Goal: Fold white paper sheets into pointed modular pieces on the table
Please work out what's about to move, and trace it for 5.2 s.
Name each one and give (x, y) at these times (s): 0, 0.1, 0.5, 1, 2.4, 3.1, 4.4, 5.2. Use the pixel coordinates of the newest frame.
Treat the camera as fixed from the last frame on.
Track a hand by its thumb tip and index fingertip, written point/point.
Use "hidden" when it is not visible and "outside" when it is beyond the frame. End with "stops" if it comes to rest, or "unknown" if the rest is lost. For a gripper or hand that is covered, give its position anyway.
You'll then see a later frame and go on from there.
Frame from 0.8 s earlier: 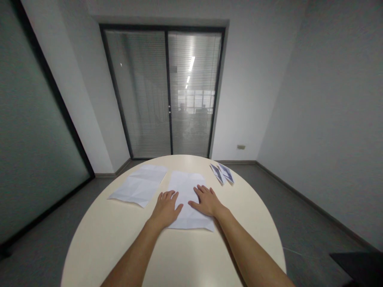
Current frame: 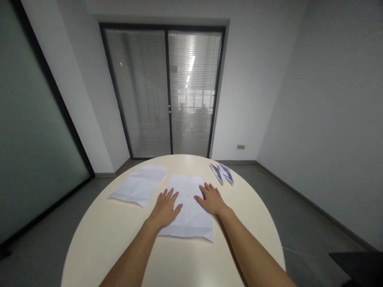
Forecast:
white paper sheet: (186, 207) (186, 207) (186, 208) (186, 206) (184, 183) (184, 207) stops
left hand: (181, 205)/(178, 193) (181, 205)/(178, 193) (180, 204)/(178, 192) (179, 201)/(179, 193) (171, 194)/(178, 184) (183, 206)/(181, 194) (178, 203)/(179, 193) (182, 204)/(184, 193)
right hand: (195, 197)/(200, 186) (195, 197)/(200, 186) (191, 201)/(198, 186) (192, 205)/(194, 190) (200, 192)/(188, 189) (185, 204)/(181, 192) (186, 203)/(188, 191) (186, 200)/(185, 188)

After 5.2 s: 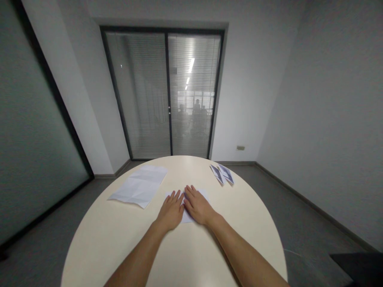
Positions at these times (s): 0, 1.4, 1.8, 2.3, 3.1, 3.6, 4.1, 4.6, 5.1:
white paper sheet: (184, 207) (183, 203) (187, 201) (184, 198) (188, 193) (191, 188) (193, 206) (195, 213) (189, 198)
left hand: (182, 205)/(183, 194) (174, 198)/(176, 191) (180, 204)/(178, 194) (181, 202)/(180, 197) (177, 193)/(179, 194) (177, 188)/(178, 188) (175, 190)/(175, 186) (189, 209)/(190, 201) (182, 200)/(181, 198)
right hand: (185, 201)/(185, 189) (188, 202)/(192, 191) (198, 196)/(197, 189) (187, 212)/(185, 201) (201, 194)/(198, 192) (207, 182)/(208, 177) (205, 186)/(204, 186) (201, 191)/(198, 185) (188, 205)/(184, 194)

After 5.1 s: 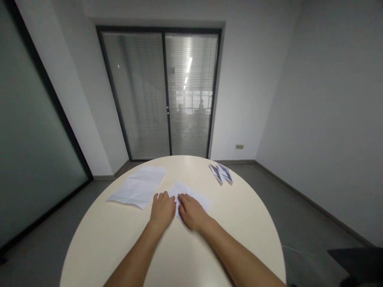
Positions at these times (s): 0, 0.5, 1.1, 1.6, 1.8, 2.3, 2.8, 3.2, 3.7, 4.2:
left hand: (174, 201)/(174, 199) (181, 206)/(180, 196) (175, 204)/(174, 194) (181, 206)/(180, 196) (175, 203)/(175, 194) (184, 215)/(185, 204) (183, 211)/(184, 206) (183, 209)/(184, 209) (180, 205)/(182, 208) (180, 204)/(181, 206)
right hand: (180, 206)/(178, 195) (188, 202)/(192, 191) (186, 206)/(187, 193) (189, 202)/(186, 190) (186, 207)/(182, 199) (191, 203)/(188, 197) (191, 217)/(189, 205) (193, 211)/(189, 209) (192, 197)/(192, 201) (194, 196)/(189, 187)

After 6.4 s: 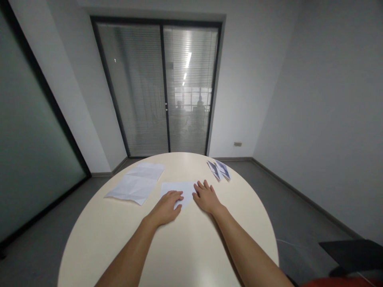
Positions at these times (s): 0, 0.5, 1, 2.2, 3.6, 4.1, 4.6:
left hand: (179, 206)/(185, 199) (175, 206)/(185, 199) (175, 207)/(185, 200) (183, 209)/(187, 198) (183, 205)/(184, 204) (181, 202)/(183, 200) (177, 195)/(174, 200)
right hand: (194, 194)/(194, 185) (185, 200)/(191, 185) (199, 190)/(200, 179) (191, 196)/(192, 185) (187, 205)/(186, 202) (187, 202)/(187, 204) (186, 201)/(186, 203)

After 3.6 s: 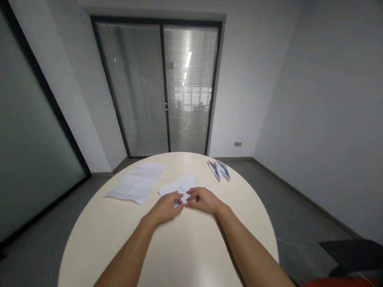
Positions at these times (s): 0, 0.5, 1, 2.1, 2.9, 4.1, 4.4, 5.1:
left hand: (183, 205)/(185, 204) (182, 201)/(184, 200) (177, 194)/(174, 200) (176, 197)/(179, 191) (179, 199)/(172, 188) (179, 199)/(175, 191) (187, 206)/(187, 195) (181, 199)/(182, 194)
right hand: (187, 204)/(187, 202) (187, 202)/(188, 204) (186, 201)/(187, 202) (186, 203)/(181, 194) (186, 200)/(185, 190) (190, 196)/(194, 196) (190, 196)/(192, 189) (192, 193)/(191, 192)

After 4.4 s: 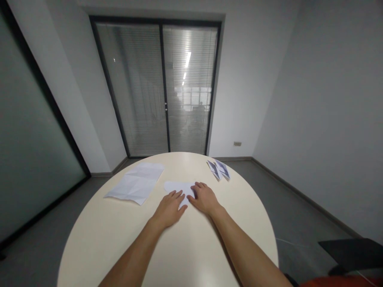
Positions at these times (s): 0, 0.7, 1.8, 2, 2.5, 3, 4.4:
white paper sheet: (182, 191) (183, 196) (183, 198) stops
left hand: (186, 206)/(186, 196) (179, 199)/(181, 194) (180, 208)/(183, 197) (179, 209)/(184, 198) (181, 205)/(184, 198) (177, 200)/(178, 197) (175, 198)/(178, 193)
right hand: (189, 196)/(191, 190) (191, 193)/(190, 193) (189, 203)/(185, 197) (189, 204)/(186, 198) (190, 204)/(186, 197) (192, 196)/(190, 195) (193, 194)/(188, 191)

